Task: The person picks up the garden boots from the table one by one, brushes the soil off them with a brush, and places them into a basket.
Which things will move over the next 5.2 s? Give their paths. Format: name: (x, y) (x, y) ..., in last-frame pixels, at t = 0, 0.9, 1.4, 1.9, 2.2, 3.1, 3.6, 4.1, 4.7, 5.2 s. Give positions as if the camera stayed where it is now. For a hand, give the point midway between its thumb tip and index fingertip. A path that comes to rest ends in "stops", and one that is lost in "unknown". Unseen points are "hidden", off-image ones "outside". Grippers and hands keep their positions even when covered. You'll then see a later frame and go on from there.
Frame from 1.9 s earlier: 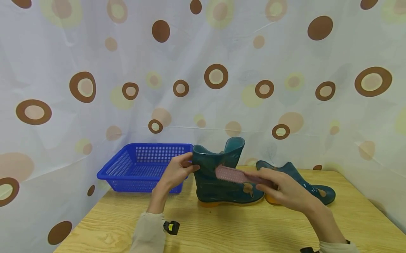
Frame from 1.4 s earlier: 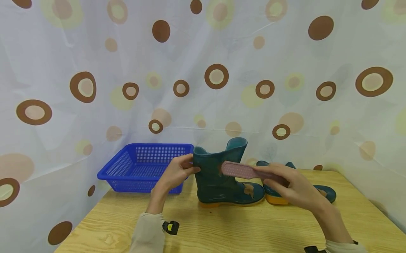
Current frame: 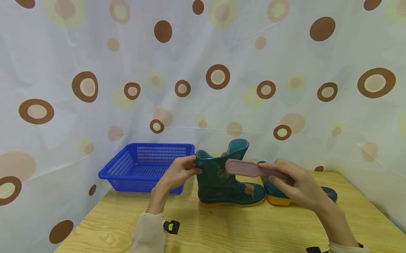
pink scrub brush: (256, 170) (253, 179) (253, 172) (249, 181) (251, 182) (253, 180) (253, 179) (249, 188) (253, 166) (253, 171)
right hand: (267, 173) (264, 178) (266, 174) (260, 179) (262, 180) (263, 178) (264, 177) (257, 186) (264, 170) (265, 173)

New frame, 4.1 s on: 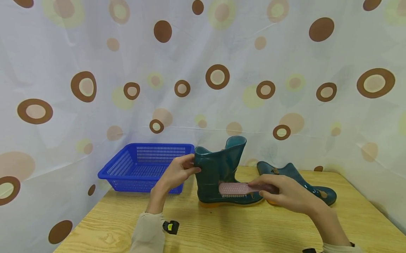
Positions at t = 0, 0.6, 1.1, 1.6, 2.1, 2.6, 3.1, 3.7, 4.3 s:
pink scrub brush: (248, 188) (252, 166) (252, 171) (258, 168) (262, 167) (263, 171) (260, 178) (259, 187) (262, 187)
right hand: (257, 186) (264, 170) (264, 173) (267, 170) (269, 169) (269, 171) (265, 179) (262, 188) (268, 192)

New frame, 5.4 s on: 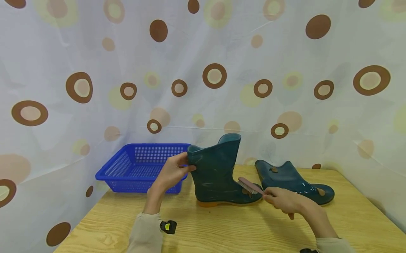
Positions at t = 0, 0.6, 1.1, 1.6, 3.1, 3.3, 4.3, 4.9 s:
pink scrub brush: (259, 190) (264, 190) (262, 183) (261, 187) (263, 185) (261, 184) (262, 187) (265, 182)
right hand: (264, 195) (271, 196) (267, 189) (267, 193) (268, 189) (266, 188) (266, 190) (270, 186)

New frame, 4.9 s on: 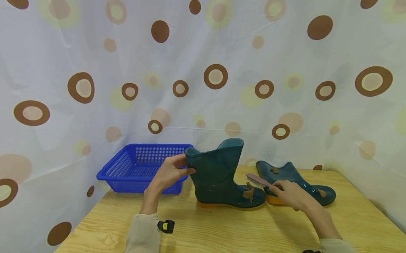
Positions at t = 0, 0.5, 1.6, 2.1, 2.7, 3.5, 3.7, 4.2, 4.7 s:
pink scrub brush: (266, 183) (266, 188) (268, 194) (267, 190) (269, 190) (268, 190) (270, 194) (272, 206) (265, 182)
brown clump of soil: (249, 194) (249, 194) (248, 197) (248, 197) (248, 196) (249, 204) (249, 204) (251, 214) (240, 181)
right hand: (271, 187) (272, 191) (277, 197) (275, 189) (276, 192) (275, 192) (277, 197) (279, 204) (275, 187)

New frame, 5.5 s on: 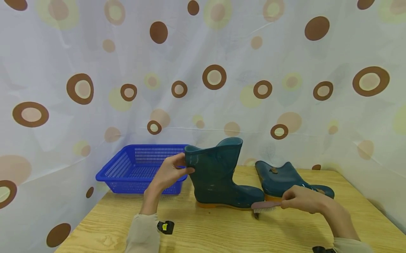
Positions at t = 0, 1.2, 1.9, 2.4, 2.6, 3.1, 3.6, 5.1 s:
dark green rubber boot: (218, 179) (217, 177) (221, 187) (222, 190) (222, 187) (225, 190) (223, 189) (234, 199)
pink scrub brush: (275, 204) (262, 168) (258, 167) (247, 184) (254, 171) (254, 174) (258, 175) (252, 174)
left hand: (200, 164) (196, 160) (208, 173) (211, 174) (211, 175) (219, 177) (211, 158) (237, 158)
right hand: (282, 204) (272, 175) (268, 176) (262, 185) (267, 178) (267, 181) (271, 181) (264, 182)

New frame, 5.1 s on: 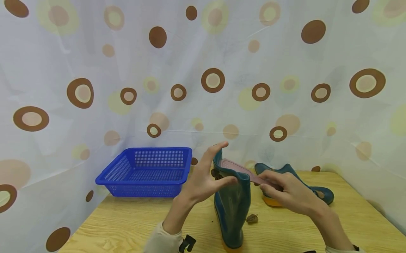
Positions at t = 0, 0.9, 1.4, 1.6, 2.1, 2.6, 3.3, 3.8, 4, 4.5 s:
dark green rubber boot: (233, 201) (231, 198) (231, 199) (230, 198) (230, 199) (229, 199) (225, 198) stops
pink scrub brush: (250, 176) (261, 170) (261, 171) (263, 175) (264, 176) (271, 173) (271, 166) (262, 170) (262, 167) (258, 163)
left hand: (235, 159) (224, 157) (221, 157) (221, 158) (217, 156) (215, 155) (215, 155) (218, 157) (217, 158) (213, 161)
right hand: (262, 183) (274, 179) (276, 180) (277, 183) (279, 184) (284, 181) (282, 174) (272, 174) (272, 170) (267, 167)

